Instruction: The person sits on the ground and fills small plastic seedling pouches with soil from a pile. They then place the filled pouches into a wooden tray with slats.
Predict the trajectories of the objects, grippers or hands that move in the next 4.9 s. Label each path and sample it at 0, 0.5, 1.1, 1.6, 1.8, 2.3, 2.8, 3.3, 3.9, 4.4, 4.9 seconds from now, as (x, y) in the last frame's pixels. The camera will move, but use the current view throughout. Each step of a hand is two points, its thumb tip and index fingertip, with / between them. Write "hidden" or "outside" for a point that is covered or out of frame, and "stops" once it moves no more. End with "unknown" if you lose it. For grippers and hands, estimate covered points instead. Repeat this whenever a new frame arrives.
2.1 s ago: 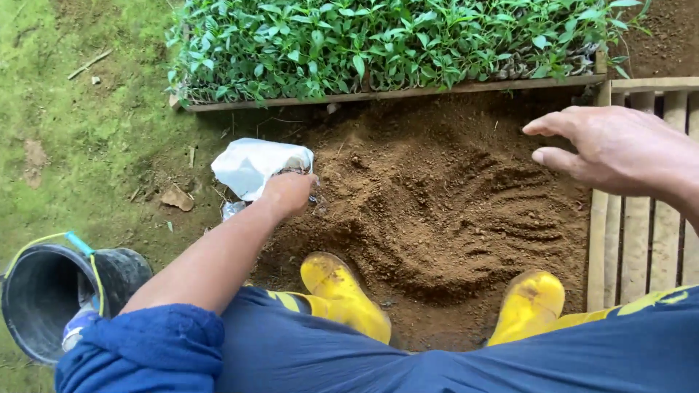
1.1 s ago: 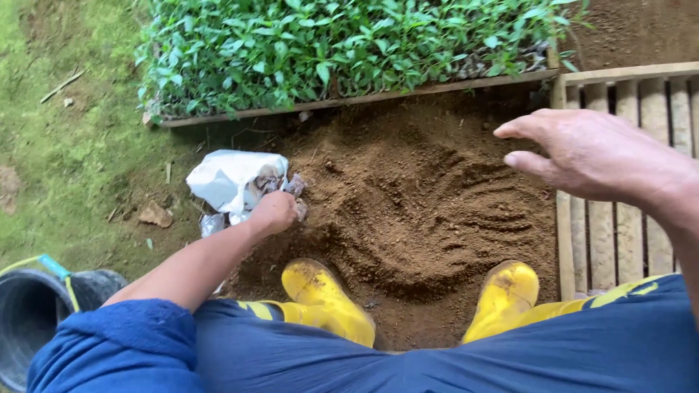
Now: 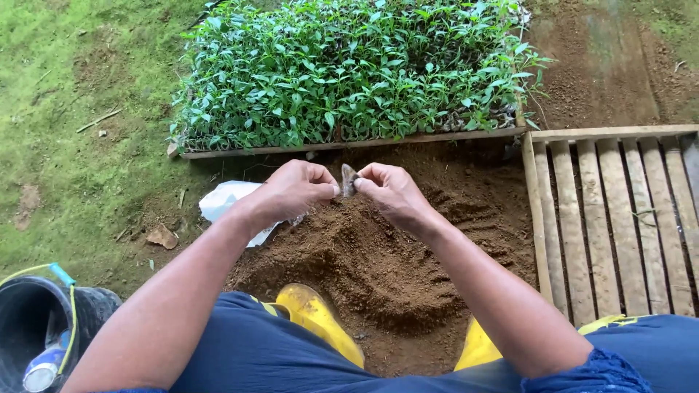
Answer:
small translucent plastic seedling pouch: (348, 180) (339, 188) (334, 184) (338, 186) (336, 189) (338, 192) (337, 191) (339, 190) (342, 175) stops
left hand: (335, 194)/(335, 199) (336, 199)/(335, 199) (328, 194)/(325, 196) (330, 201)/(329, 199) (332, 194)/(330, 196) (338, 200)/(336, 203) (327, 201)/(329, 203) (325, 193)/(332, 187) (339, 183)/(338, 185) (335, 166)/(339, 171) (347, 178)/(347, 177)
right hand: (356, 186)/(351, 187) (348, 193)/(345, 191) (351, 183)/(348, 183) (349, 188)/(345, 188) (345, 193)/(342, 192) (348, 193)/(344, 193) (346, 186)/(348, 189) (343, 186)/(341, 192) (351, 177)/(348, 176) (350, 189)/(345, 189) (349, 172)/(346, 178)

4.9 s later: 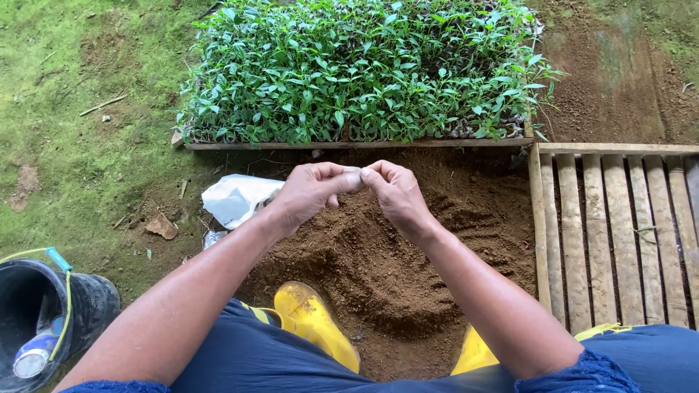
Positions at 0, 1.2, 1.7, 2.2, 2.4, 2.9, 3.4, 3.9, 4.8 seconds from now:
small translucent plastic seedling pouch: (353, 177) (348, 175) (350, 180) (345, 182) (358, 184) (382, 206) (382, 201) (388, 199) (377, 193)
left hand: (358, 179)/(357, 177) (345, 169)/(351, 169) (346, 192)/(352, 179) (348, 203)/(348, 189) (356, 209)/(356, 194) (375, 230)/(371, 218) (383, 232)/(377, 220) (380, 231)/(378, 217) (368, 210)/(373, 201)
right hand: (360, 173)/(356, 179) (359, 182)/(355, 187) (357, 195)/(352, 196) (397, 304)/(385, 282) (395, 286)/(395, 279) (404, 143)/(396, 172) (398, 141)/(391, 176) (401, 147)/(392, 177) (371, 206)/(356, 186)

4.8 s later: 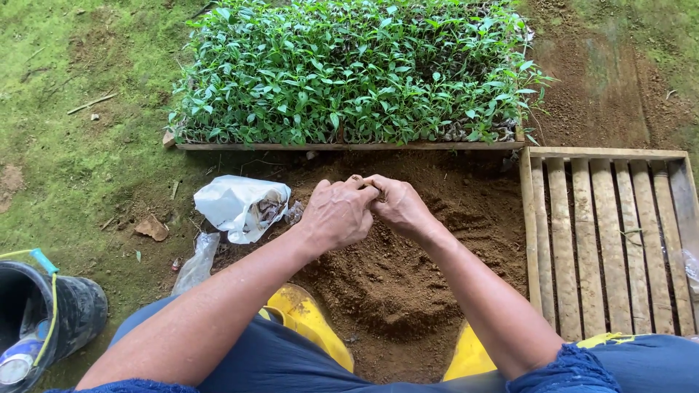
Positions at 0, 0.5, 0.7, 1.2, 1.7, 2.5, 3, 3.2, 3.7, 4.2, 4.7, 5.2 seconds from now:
small translucent plastic seedling pouch: (374, 195) (377, 190) (372, 185) (370, 182) (365, 183) (364, 182) (364, 180) (363, 178) (361, 178) (362, 179) (364, 182) (369, 186)
left hand: (365, 212)/(370, 203) (360, 195)/(375, 187) (349, 188)/(358, 164) (358, 209)/(360, 187) (368, 206)/(367, 181) (369, 206)/(374, 175) (372, 200)/(375, 175) (373, 196)/(375, 172) (374, 197)/(374, 169) (377, 200)/(375, 179) (374, 198)/(374, 173) (383, 204)/(384, 175)
right hand: (367, 208)/(353, 189) (368, 198)/(362, 195) (366, 198)/(362, 190) (360, 191)/(361, 184) (358, 192)/(357, 185) (356, 189)/(352, 182) (357, 189)/(352, 175) (359, 190)/(352, 171) (368, 189)/(370, 183) (376, 189)/(371, 184) (386, 170)/(378, 173) (374, 180)/(382, 183)

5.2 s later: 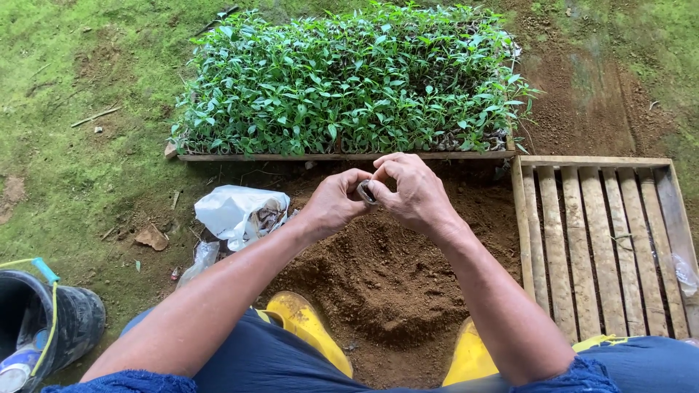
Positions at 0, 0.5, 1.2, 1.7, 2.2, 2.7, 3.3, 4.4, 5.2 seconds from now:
small translucent plastic seedling pouch: (367, 192) (372, 188) (372, 197) (369, 193) (368, 189) (372, 183) (355, 171) (398, 223) (397, 220)
left hand: (380, 210)/(381, 182) (379, 204)/(381, 184) (374, 215)/(380, 192) (373, 212)/(377, 187) (374, 206)/(375, 182) (374, 204)/(374, 181) (366, 192)/(363, 166) (400, 243)/(405, 219) (405, 240)/(404, 216)
right hand: (372, 186)/(379, 189) (399, 177)/(381, 183) (398, 191)/(373, 195) (396, 191)/(382, 199) (386, 195)/(376, 194) (395, 169)/(387, 152) (394, 328)/(379, 296) (435, 137)/(433, 176) (412, 146)/(416, 193)

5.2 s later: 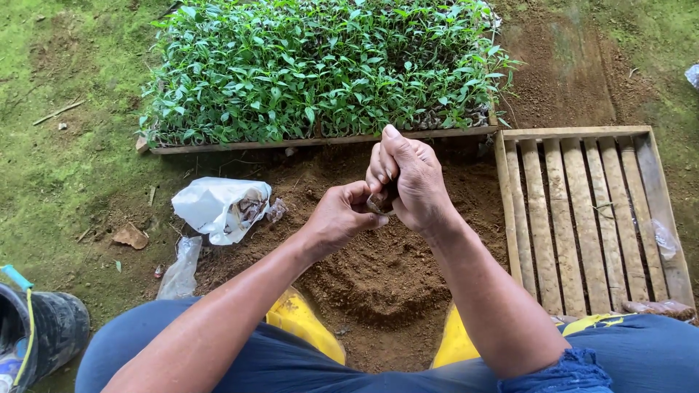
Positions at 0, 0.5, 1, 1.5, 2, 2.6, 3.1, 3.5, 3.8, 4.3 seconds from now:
small translucent plastic seedling pouch: (378, 204) (379, 204) (359, 172) (354, 171) (353, 171) (355, 173) (377, 206) (369, 194) (352, 174) (360, 185)
left hand: (387, 224)/(385, 199) (387, 224)/(386, 198) (373, 186)/(367, 157) (370, 187)/(365, 158) (368, 187)/(362, 158) (365, 189)/(361, 159) (378, 224)/(380, 196) (379, 212)/(379, 179) (365, 188)/(360, 158) (358, 208)/(358, 155)
right hand: (387, 125)/(394, 174) (388, 124)/(390, 175) (383, 176)/(350, 161) (374, 180)/(340, 164) (372, 180)/(341, 159) (373, 179)/(341, 158) (402, 122)/(396, 171) (387, 138)/(349, 173) (373, 148)/(347, 126) (363, 201)/(355, 173)

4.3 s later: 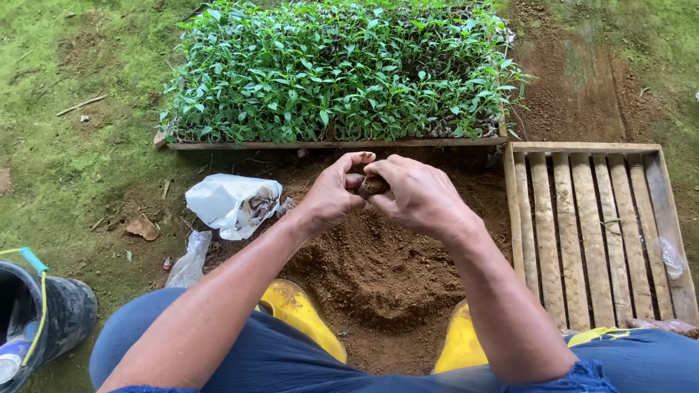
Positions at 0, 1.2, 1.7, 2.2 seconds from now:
small translucent plastic seedling pouch: (374, 186) (539, 131) (668, 323) (614, 322)
left hand: (370, 208)/(373, 157) (305, 169)/(297, 143) unknown
right hand: (376, 201)/(369, 174) (543, 149)/(541, 137) (680, 319)/(676, 326) (628, 323)/(614, 312)

